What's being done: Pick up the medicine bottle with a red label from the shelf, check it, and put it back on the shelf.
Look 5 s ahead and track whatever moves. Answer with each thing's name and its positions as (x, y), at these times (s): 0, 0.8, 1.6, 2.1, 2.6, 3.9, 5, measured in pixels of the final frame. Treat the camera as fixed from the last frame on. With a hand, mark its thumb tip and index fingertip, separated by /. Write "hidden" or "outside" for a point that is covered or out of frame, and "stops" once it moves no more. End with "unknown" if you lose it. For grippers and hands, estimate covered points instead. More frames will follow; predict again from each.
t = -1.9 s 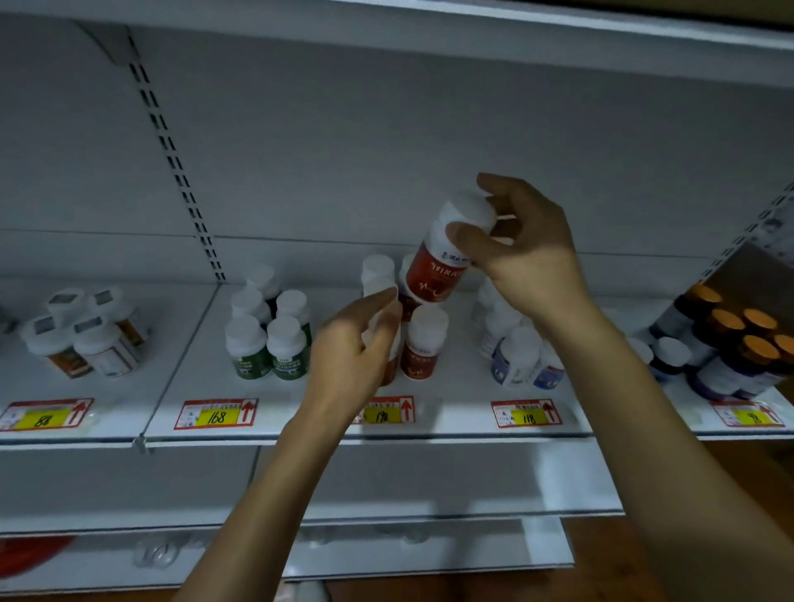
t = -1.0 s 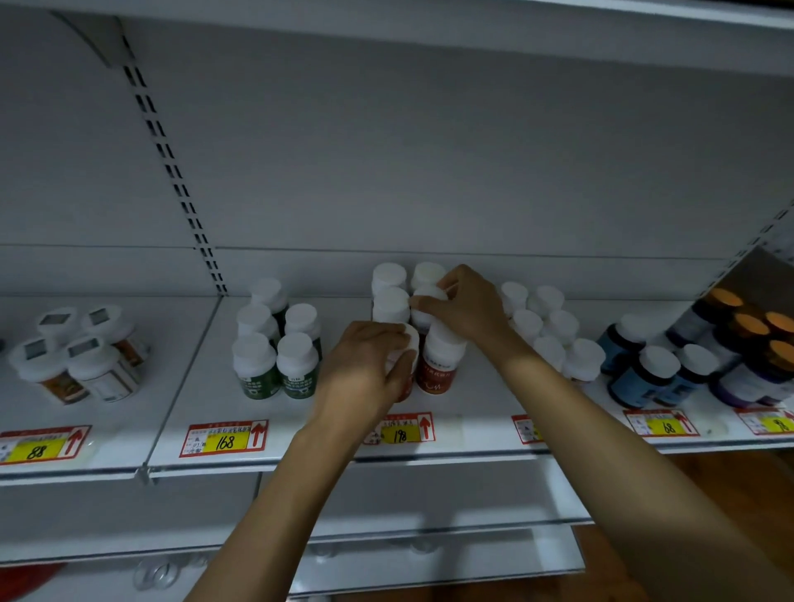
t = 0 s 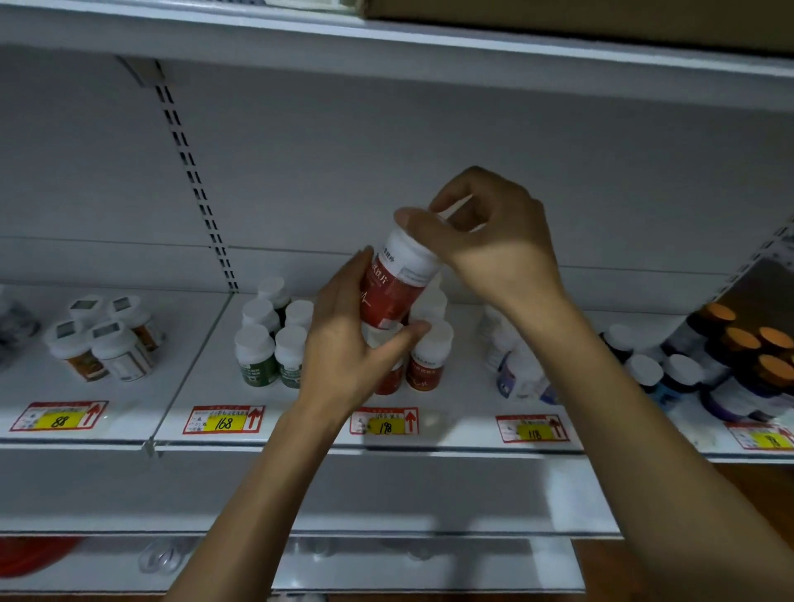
white medicine bottle with red label: (401, 273) (440, 379) (272, 335) (307, 356) (398, 397) (334, 329) (374, 295)
left hand: (425, 318)/(375, 253) (428, 433)/(440, 385) (327, 412)/(277, 333) (295, 411)/(288, 356) (404, 375)/(422, 407) (342, 313)/(372, 332) (389, 380)/(391, 332)
right hand: (395, 204)/(430, 210) (462, 326)/(452, 277) (289, 383)/(326, 334) (358, 378)/(363, 346) (435, 392)/(383, 411) (390, 346)/(315, 377) (364, 289)/(394, 269)

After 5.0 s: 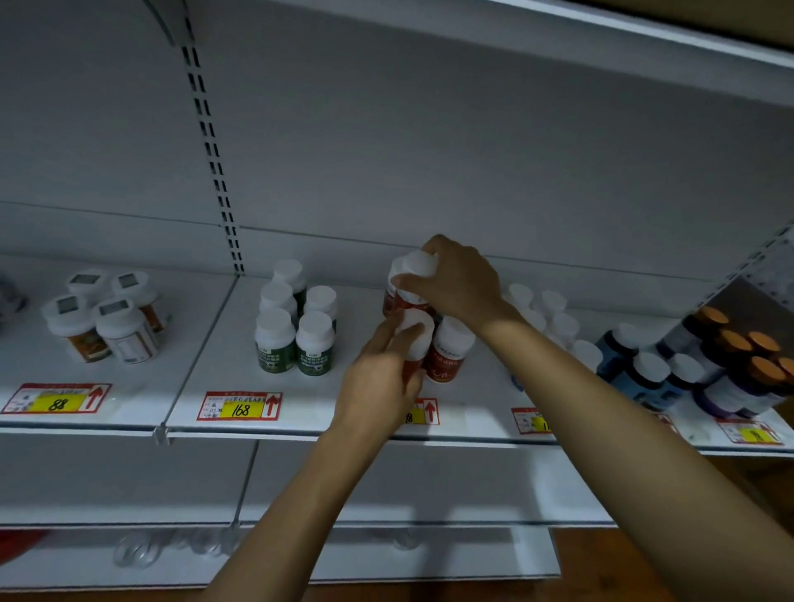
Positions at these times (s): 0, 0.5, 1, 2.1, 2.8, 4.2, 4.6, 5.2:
white medicine bottle with red label: (396, 278) (398, 280) (417, 212) (436, 330) (425, 292) (453, 315) (433, 347) (410, 331)
left hand: (416, 370)/(419, 322) (408, 397)/(412, 350) (464, 316)/(400, 238) (402, 351)/(462, 357) (429, 324)/(440, 307) (418, 335)/(428, 314) (479, 394)/(434, 319) (448, 375)/(424, 316)
right hand: (395, 277)/(422, 258) (391, 263)/(412, 243) (431, 181)/(438, 159) (472, 287)/(465, 252) (438, 373)/(449, 309) (468, 373)/(424, 344) (398, 403)/(452, 358) (403, 394)/(449, 334)

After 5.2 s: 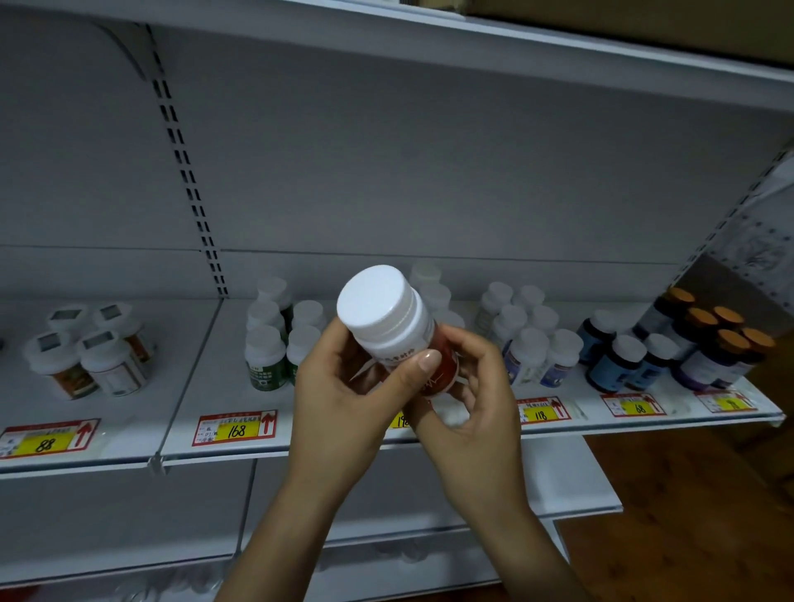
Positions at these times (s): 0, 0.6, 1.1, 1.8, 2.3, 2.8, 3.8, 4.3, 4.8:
white medicine bottle with red label: (397, 330) (403, 326) (390, 339) (413, 309) (388, 310) (409, 236) (389, 279) stops
white medicine bottle with red label: (426, 276) (426, 276) (426, 276) (426, 276) (426, 276) (426, 276) (421, 274) (451, 234) (504, 323)
left hand: (437, 366)/(409, 314) (448, 362)/(412, 308) (394, 330)/(404, 311) (378, 342)/(396, 317) (395, 340)/(372, 301) (419, 366)/(405, 317) (388, 396)/(399, 356) (391, 385)/(398, 357) (500, 399)/(467, 331)
right hand: (397, 391)/(434, 330) (384, 389)/(436, 339) (392, 399)/(433, 343) (448, 341)/(416, 334) (435, 317)/(432, 304) (408, 233)/(424, 203) (409, 270)/(412, 255) (438, 237)/(437, 197) (512, 245)/(506, 257)

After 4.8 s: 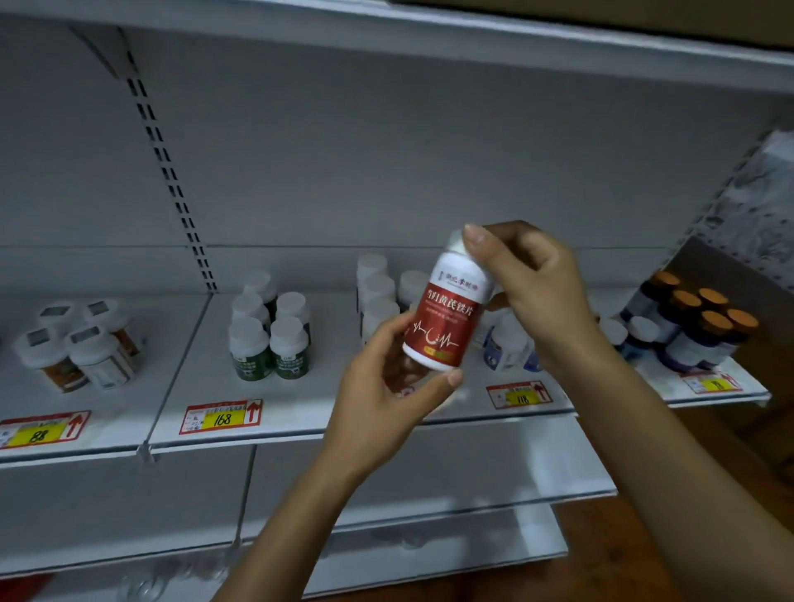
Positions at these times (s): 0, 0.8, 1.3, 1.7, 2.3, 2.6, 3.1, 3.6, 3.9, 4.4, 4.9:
white medicine bottle with red label: (449, 302) (431, 338) (412, 329) (412, 318) (419, 331) (412, 329) (417, 342) (411, 338) (431, 342) (439, 328) (450, 323)
left hand: (463, 379)/(433, 315) (412, 386)/(463, 386) (401, 382)/(428, 378) (431, 392)/(398, 343) (394, 361)/(397, 346) (372, 366)/(394, 344) (414, 404)/(390, 346) (425, 399)/(388, 343) (434, 408)/(401, 349) (407, 347)/(426, 347) (421, 363)/(415, 328)
right hand: (469, 228)/(465, 240) (453, 300)/(456, 260) (426, 377)/(441, 305) (467, 341)/(453, 317) (441, 333)/(428, 322) (410, 390)/(404, 353) (453, 319)/(439, 315) (413, 353)/(422, 317) (440, 363)/(424, 326) (459, 295)/(449, 284) (431, 333)/(445, 260)

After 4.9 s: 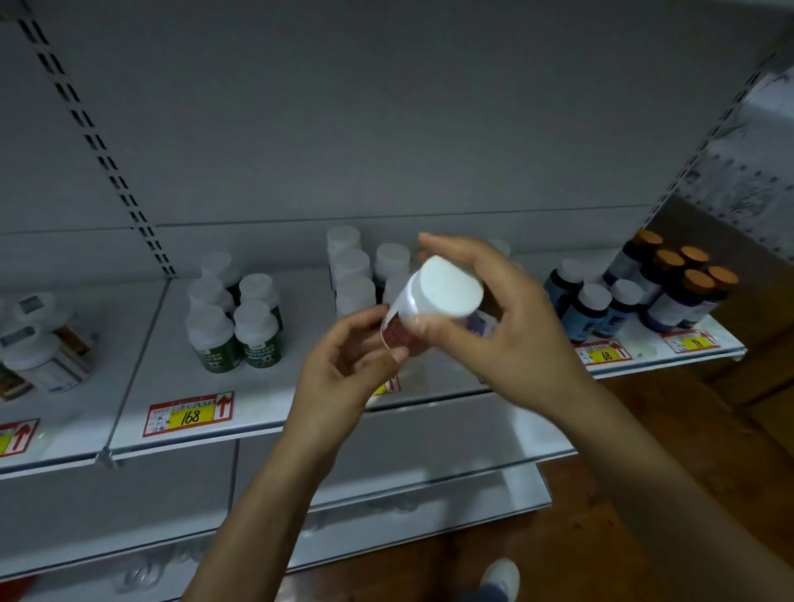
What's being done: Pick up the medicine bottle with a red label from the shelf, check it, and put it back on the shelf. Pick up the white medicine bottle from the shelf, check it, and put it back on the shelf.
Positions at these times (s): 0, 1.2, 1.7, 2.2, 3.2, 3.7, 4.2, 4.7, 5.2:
white medicine bottle with red label: (428, 304) (377, 237) stops
white medicine bottle with blue label: hidden hidden (540, 308) (571, 316) (748, 273) (744, 267) outside outside (759, 337)
left hand: (398, 348)/(390, 310) (376, 330)/(372, 305) (515, 349)/(505, 315) (581, 344)/(554, 306) (683, 295)/(667, 283) (709, 313)/(669, 286) (791, 356)/(776, 311) outside (782, 346)/(672, 328)
right hand: (406, 318)/(418, 234) (365, 228)/(377, 239) (541, 280)/(538, 259) (547, 314)/(542, 288) (726, 242)/(687, 216) (753, 292)/(762, 251) outside/(759, 276) (771, 328)/outside (748, 372)/(756, 328)

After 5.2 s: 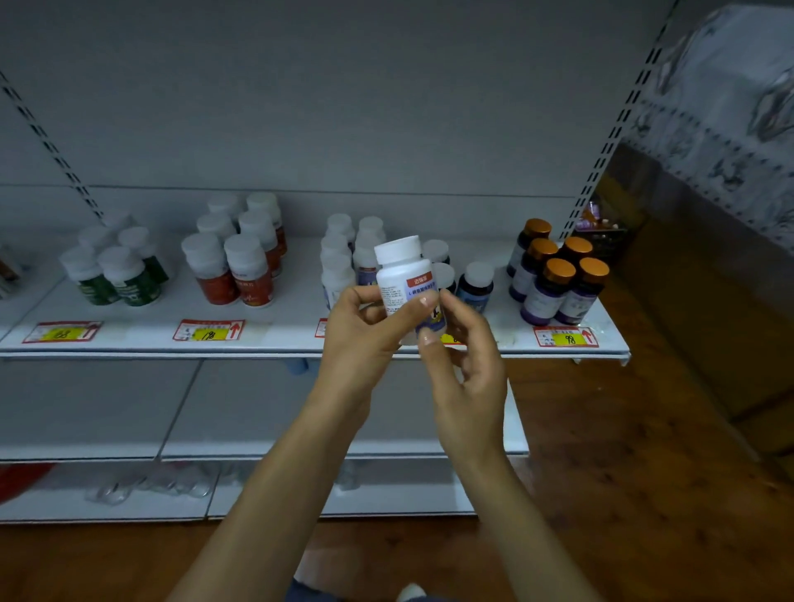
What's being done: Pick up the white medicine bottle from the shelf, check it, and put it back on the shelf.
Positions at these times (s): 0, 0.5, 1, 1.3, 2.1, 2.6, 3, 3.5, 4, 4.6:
white medicine bottle with blue label: (409, 288) (418, 297) (417, 290) (412, 310) (370, 321) (370, 283) (367, 272) (339, 259) hidden hidden
white medicine bottle with blue label: (337, 281) (337, 281) (337, 281) (337, 281) (337, 281) (337, 281) (336, 273) (306, 246) (307, 219) (293, 208)
left hand: (437, 300)/(406, 289) (425, 313)/(410, 286) (435, 318)/(410, 270) (394, 286)/(427, 296) (385, 350)/(359, 306) (339, 295)/(296, 255) (356, 276)/(338, 235) (300, 232)/(289, 211) (294, 216)/(312, 191) (273, 203)/(307, 200)
right hand: (425, 328)/(441, 287) (419, 331)/(428, 292) (418, 336)/(459, 287) (390, 336)/(431, 285) (362, 351)/(382, 300) (367, 285)/(378, 276) (357, 270)/(368, 267) (304, 283)/(344, 233) (290, 258)/(320, 238) (316, 218)/(291, 274)

